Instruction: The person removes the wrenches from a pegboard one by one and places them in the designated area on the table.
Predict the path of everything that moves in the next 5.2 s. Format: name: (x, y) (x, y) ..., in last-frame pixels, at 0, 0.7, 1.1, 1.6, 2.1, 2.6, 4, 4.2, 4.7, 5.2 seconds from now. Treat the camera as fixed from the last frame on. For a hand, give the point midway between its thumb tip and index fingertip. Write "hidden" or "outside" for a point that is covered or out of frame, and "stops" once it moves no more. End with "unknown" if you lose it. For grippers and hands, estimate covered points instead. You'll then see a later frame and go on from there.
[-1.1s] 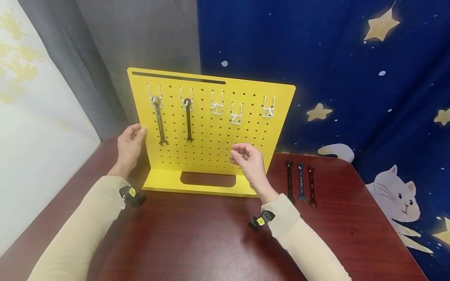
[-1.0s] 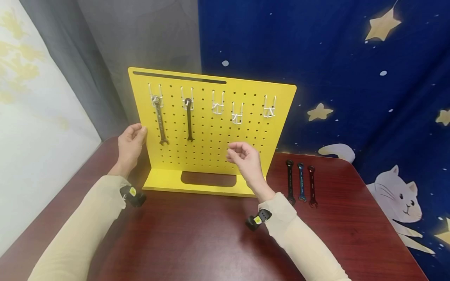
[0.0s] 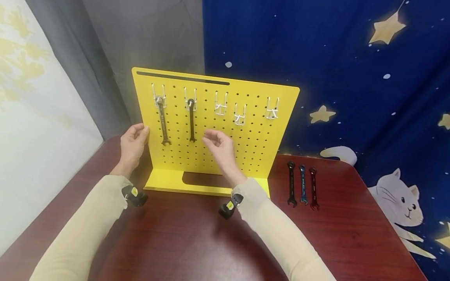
purple wrench: (192, 120) (192, 120) (190, 120) (189, 122) (191, 124) (190, 127) (209, 140) (216, 143) (238, 151) (264, 154)
right hand: (200, 136) (190, 130) (187, 129) (184, 130) (186, 131) (186, 134) (204, 148) (212, 151) (234, 158) (259, 160)

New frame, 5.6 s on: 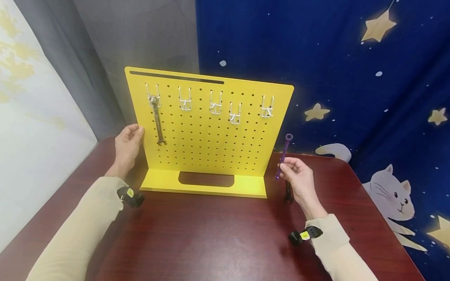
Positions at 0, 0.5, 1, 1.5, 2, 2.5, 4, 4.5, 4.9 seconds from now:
purple wrench: (283, 156) (308, 165) (319, 173) (322, 180) (321, 184) (318, 184) hidden (317, 185) (317, 185)
right hand: (278, 163) (302, 171) (314, 177) (318, 184) (318, 188) (317, 188) (309, 176) (273, 165) (239, 159)

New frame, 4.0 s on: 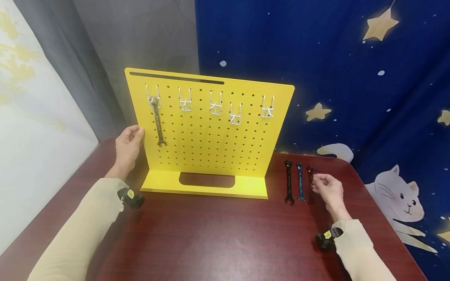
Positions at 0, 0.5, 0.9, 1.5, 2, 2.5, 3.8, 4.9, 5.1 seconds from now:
right hand: (310, 177) (274, 166) (240, 160) (202, 149) (177, 141) (164, 136) (153, 132) (154, 137) (153, 139)

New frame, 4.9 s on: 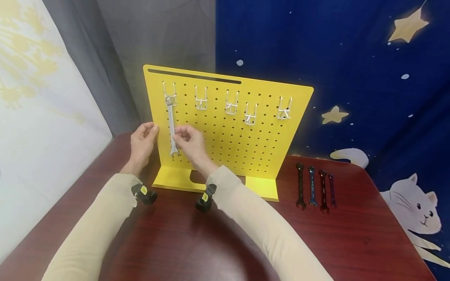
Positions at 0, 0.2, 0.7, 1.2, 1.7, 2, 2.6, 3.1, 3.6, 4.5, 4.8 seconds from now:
silver wrench: (172, 126) (171, 128) (170, 131) (170, 131) (185, 136) (198, 143) (226, 158) (248, 165) (268, 168) (307, 175) (320, 176)
right hand: (168, 135) (168, 136) (168, 139) (167, 139) (182, 145) (195, 151) (224, 166) (245, 172) (265, 175) (302, 181) (314, 183)

